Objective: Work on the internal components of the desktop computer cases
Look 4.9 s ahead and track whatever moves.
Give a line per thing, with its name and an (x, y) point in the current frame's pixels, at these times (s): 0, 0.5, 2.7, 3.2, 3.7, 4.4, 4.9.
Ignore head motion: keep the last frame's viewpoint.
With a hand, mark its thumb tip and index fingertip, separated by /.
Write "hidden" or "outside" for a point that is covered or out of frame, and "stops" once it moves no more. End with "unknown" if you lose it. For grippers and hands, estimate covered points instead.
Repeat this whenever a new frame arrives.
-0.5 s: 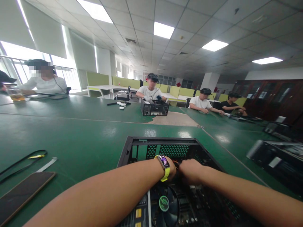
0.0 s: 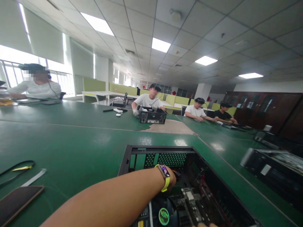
black computer case with mesh panel: (168, 176) (163, 158) (155, 115) stops
silver metal computer case: (277, 172) (277, 172) (277, 172) (277, 172) (277, 172) (209, 163) (186, 185)

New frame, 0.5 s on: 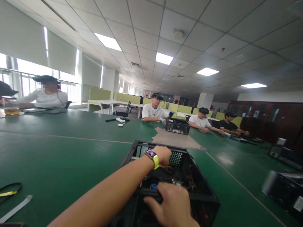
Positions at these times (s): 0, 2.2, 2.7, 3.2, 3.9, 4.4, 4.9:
black computer case with mesh panel: (170, 183) (160, 128) stops
silver metal computer case: (285, 194) (285, 194) (285, 194) (285, 194) (234, 200) outside outside
left hand: (170, 165)/(167, 163) (139, 181)/(131, 186) (151, 179)/(143, 184) (228, 212)/(222, 188) (196, 167)/(183, 173) outside outside

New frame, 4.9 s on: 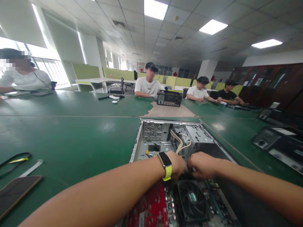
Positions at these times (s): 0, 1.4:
silver metal computer case: (182, 177) (158, 141)
left hand: (171, 181)/(174, 175) (124, 123)/(119, 131)
right hand: (195, 174)/(192, 173) (158, 153)/(169, 152)

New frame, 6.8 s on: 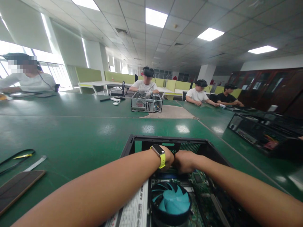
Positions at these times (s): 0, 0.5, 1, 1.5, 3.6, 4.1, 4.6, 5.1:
black computer case with teal fan: (182, 189) (180, 192) (182, 189) (148, 148) (127, 97) stops
left hand: (164, 173)/(167, 170) (163, 176)/(167, 170) (168, 174)/(171, 171) (168, 136)/(165, 134) (133, 161)/(127, 165) (134, 162)/(129, 166) outside/(184, 197) (170, 169)/(165, 155)

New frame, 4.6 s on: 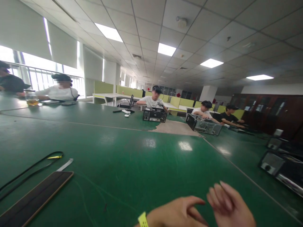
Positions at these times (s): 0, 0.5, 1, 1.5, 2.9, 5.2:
black computer case with mesh panel: (283, 170) (283, 170) (283, 170) (283, 170) (283, 170) (188, 182)
left hand: (204, 223)/(203, 202) (195, 172)/(186, 164) (191, 173)/(184, 167) (190, 174)/(186, 172) (156, 144)/(158, 153) (188, 163)/(179, 156)
right hand: (222, 184)/(230, 212) (163, 145)/(170, 156) (153, 146)/(162, 124) (151, 147)/(159, 126) (232, 198)/(233, 193) (191, 169)/(190, 170)

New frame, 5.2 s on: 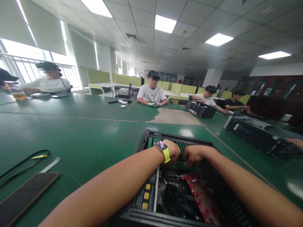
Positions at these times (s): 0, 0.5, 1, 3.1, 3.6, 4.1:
black computer case with mesh panel: (185, 184) (187, 187) (189, 189) (190, 186) (160, 109) (160, 109)
silver metal computer case: (260, 136) (260, 136) (260, 136) (260, 136) (260, 136) (236, 156)
red graphics card: (201, 197) (206, 199) (214, 199) (172, 113) stops
right hand: (190, 167)/(188, 167) (189, 182)/(190, 174) (196, 183)/(191, 178) unknown

